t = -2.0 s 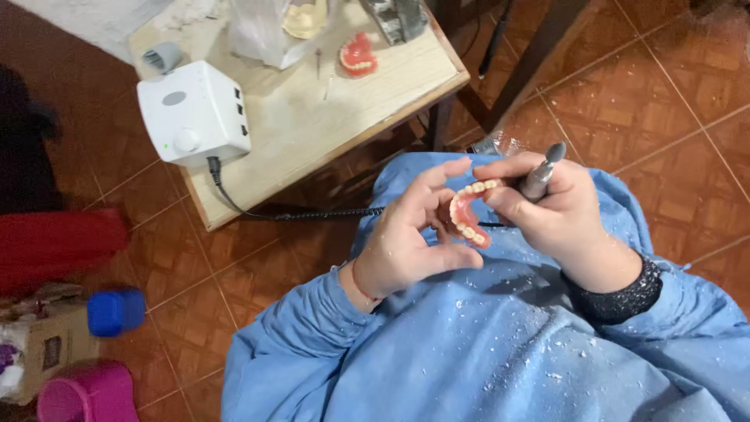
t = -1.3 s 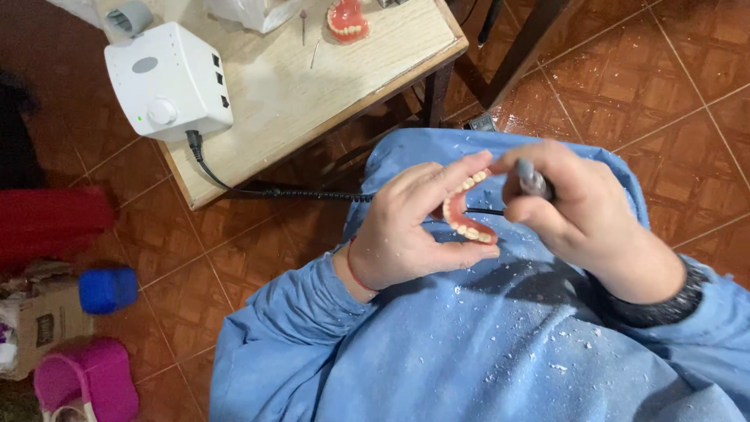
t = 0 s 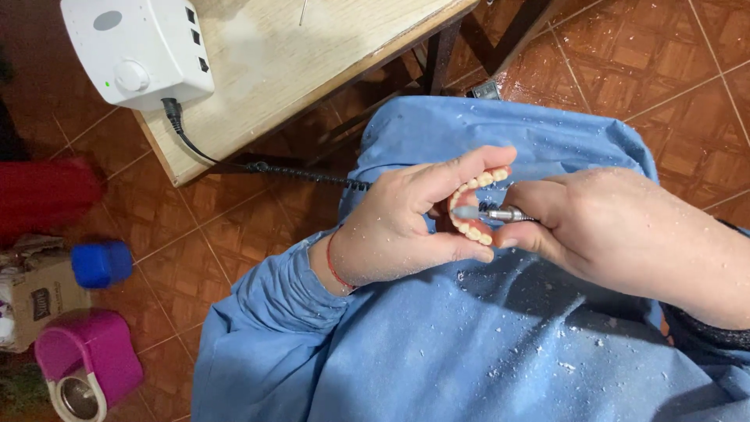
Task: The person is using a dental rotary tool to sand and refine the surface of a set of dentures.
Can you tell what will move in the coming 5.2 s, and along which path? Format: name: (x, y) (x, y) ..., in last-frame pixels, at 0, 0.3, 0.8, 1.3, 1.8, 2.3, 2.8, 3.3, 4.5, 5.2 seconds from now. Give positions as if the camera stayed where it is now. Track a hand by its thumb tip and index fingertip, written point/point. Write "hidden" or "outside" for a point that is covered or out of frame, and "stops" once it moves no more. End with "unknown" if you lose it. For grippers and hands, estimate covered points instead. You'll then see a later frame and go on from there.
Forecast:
pink horseshoe-shaped denture: (461, 213) (460, 213) (458, 212) (459, 212) (456, 195) (457, 209) (458, 206) (453, 205) stops
corded dental rotary handpiece: (518, 215) (520, 211) (514, 210) (514, 212) (515, 197) (512, 210) (512, 206) (512, 201) (508, 205) (516, 204)
left hand: (486, 258)/(507, 155) (488, 257)/(508, 155) (482, 255)/(507, 155) (482, 254)/(505, 156) (484, 242)/(498, 143) (482, 255)/(511, 159) (484, 256)/(516, 158) (487, 255)/(507, 159) (480, 256)/(509, 155) (477, 257)/(509, 159)
right hand: (503, 243)/(518, 227) (502, 242)/(529, 225) (498, 242)/(527, 219) (499, 239)/(535, 224) (496, 224)/(518, 220) (497, 241)/(511, 216) (493, 240)/(528, 210) (492, 242)/(496, 190) (489, 241)/(487, 192) (495, 284)/(524, 202)

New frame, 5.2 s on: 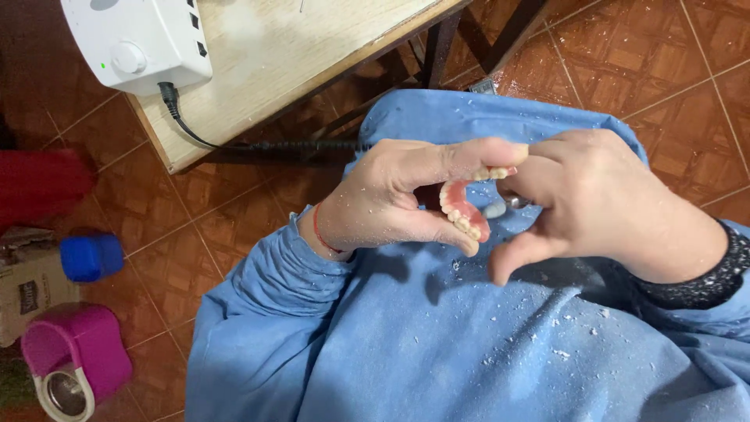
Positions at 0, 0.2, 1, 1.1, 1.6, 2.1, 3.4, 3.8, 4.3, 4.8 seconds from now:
pink horseshoe-shaped denture: (454, 200) (459, 205) (459, 200) (458, 198) (459, 200) (457, 202) (463, 216) (464, 214) (466, 211) (467, 207)
corded dental rotary handpiece: (517, 200) (500, 194) (498, 213) (495, 204) (503, 217) (503, 205) (505, 206) (502, 214) (496, 206) (497, 200)
left hand: (479, 253)/(512, 153) (487, 264)/(523, 171) (482, 256)/(517, 157) (486, 249)/(518, 151) (489, 251)/(517, 153) (491, 238)/(515, 157) (486, 266)/(517, 175) (486, 265)/(524, 174) (486, 264)/(523, 174) (487, 262)/(527, 166)
right hand: (496, 281)/(525, 199) (483, 284)/(485, 168) (475, 270)/(511, 196) (478, 268)/(501, 189) (476, 275)/(520, 196) (472, 269)/(521, 185) (495, 279)/(461, 169) (497, 282)/(495, 187) (492, 286)/(493, 190) (489, 283)/(501, 190)

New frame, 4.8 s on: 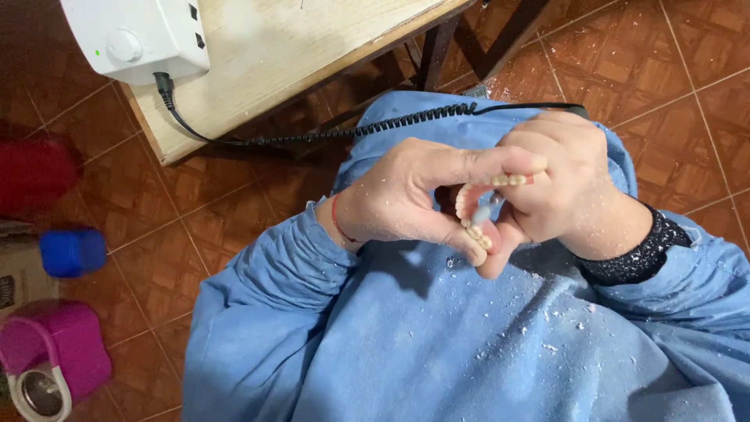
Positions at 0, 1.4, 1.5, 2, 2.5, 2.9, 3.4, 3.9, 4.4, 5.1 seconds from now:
pink horseshoe-shaped denture: (468, 206) (460, 207) (458, 205) (464, 204) (457, 202) (458, 198) (445, 170) (432, 180) (453, 199) (453, 184)
corded dental rotary handpiece: (496, 200) (508, 215) (511, 216) (492, 193) (502, 214) (499, 192) (545, 137) (538, 179) (508, 187) (513, 174)
left hand: (485, 261)/(527, 168) (492, 253)/(510, 165) (486, 250)/(508, 163) (489, 251)/(522, 164) (487, 252)/(517, 158) (488, 239)/(508, 153) (479, 219)/(469, 108) (464, 236)/(459, 113) (483, 252)/(493, 136) (490, 232)/(483, 129)
right hand: (487, 281)/(499, 191) (498, 264)/(498, 189) (497, 257)/(501, 188) (490, 272)/(479, 189) (489, 270)/(503, 191) (479, 234)/(481, 165) (562, 120)/(528, 164) (518, 201)/(503, 187) (497, 195)/(470, 179) (490, 184)/(519, 168)

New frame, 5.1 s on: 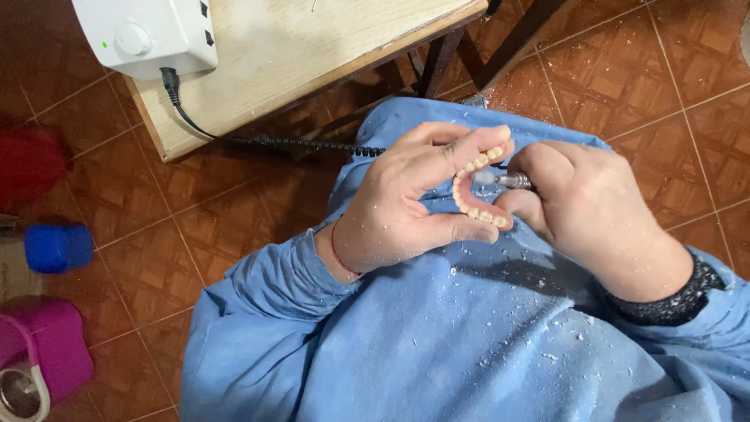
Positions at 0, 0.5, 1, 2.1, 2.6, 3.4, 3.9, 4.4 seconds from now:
corded dental rotary handpiece: (519, 182) (514, 181) (511, 181) (511, 180) (513, 181) (520, 173) (520, 173) (539, 149)
right hand: (496, 191)/(525, 176) (500, 191)/(522, 176) (492, 192)/(531, 184) (476, 199)/(537, 178) (485, 201)/(534, 184) (484, 198)/(527, 178) (479, 194)/(535, 174) (495, 172)/(543, 146)

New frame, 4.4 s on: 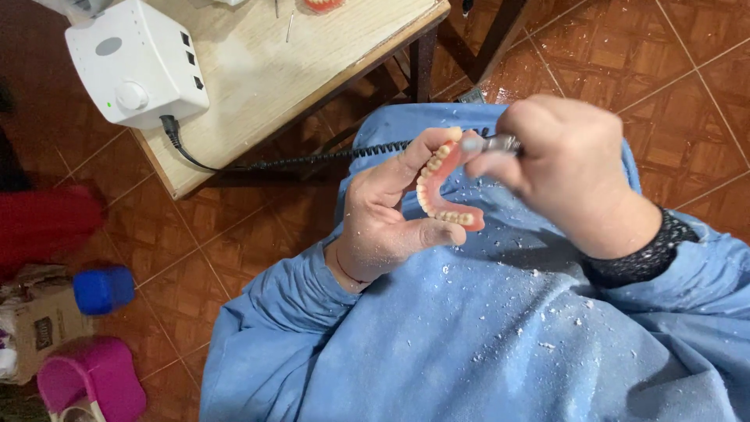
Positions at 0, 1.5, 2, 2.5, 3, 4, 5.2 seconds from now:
pink horseshoe-shaped denture: (429, 191) (429, 201) (429, 199) (429, 196) (428, 193) (423, 194) (448, 193)
corded dental rotary handpiece: (507, 144) (499, 153) (493, 160) (492, 156) (472, 171) (492, 151) (509, 178)
left hand: (467, 237)/(451, 135) (465, 244)/(453, 148) (465, 240)/(455, 147) (467, 232)/(461, 144) (463, 228)/(446, 136) (454, 239)/(441, 148) (455, 197)/(453, 186)
right hand: (465, 172)/(514, 140) (449, 197)/(518, 148) (439, 190)/(512, 156) (445, 180)/(511, 151) (429, 176)/(499, 165) (450, 174)/(518, 151) (482, 202)/(521, 158)

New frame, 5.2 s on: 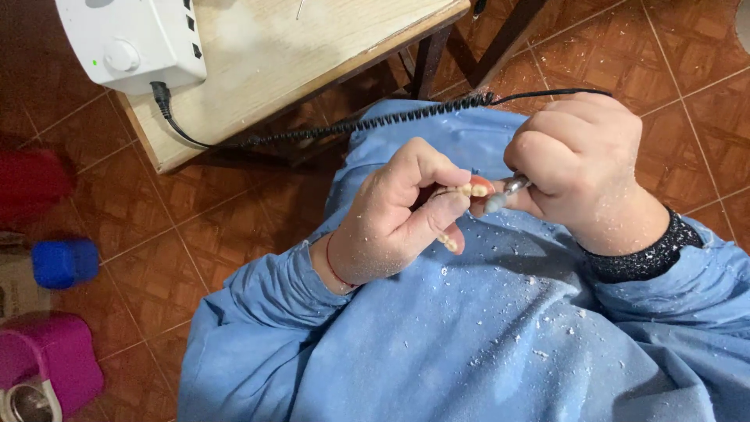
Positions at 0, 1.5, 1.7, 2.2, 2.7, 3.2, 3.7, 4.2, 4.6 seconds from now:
pink horseshoe-shaped denture: (457, 193) (450, 184) (462, 183) (448, 193) (436, 168) (447, 170) (445, 171) (448, 179) (455, 209)
corded dental rotary handpiece: (516, 184) (517, 185) (537, 186) (505, 206) (504, 174) (502, 173) (498, 173) (494, 174) (500, 185)
left hand: (464, 198)/(463, 187) (455, 179)/(435, 185) (465, 181)/(451, 158) (457, 213)/(468, 185) (438, 179)/(438, 165) (450, 183)/(456, 162) (457, 184)/(451, 171) (458, 188)/(445, 178) (452, 220)/(448, 215)
right hand: (488, 205)/(528, 165) (465, 201)/(457, 170) (475, 212)/(480, 176) (455, 230)/(463, 200) (467, 199)/(492, 171) (456, 191)/(530, 177) (455, 189)/(532, 180) (452, 195)/(532, 178) (461, 234)/(505, 171)

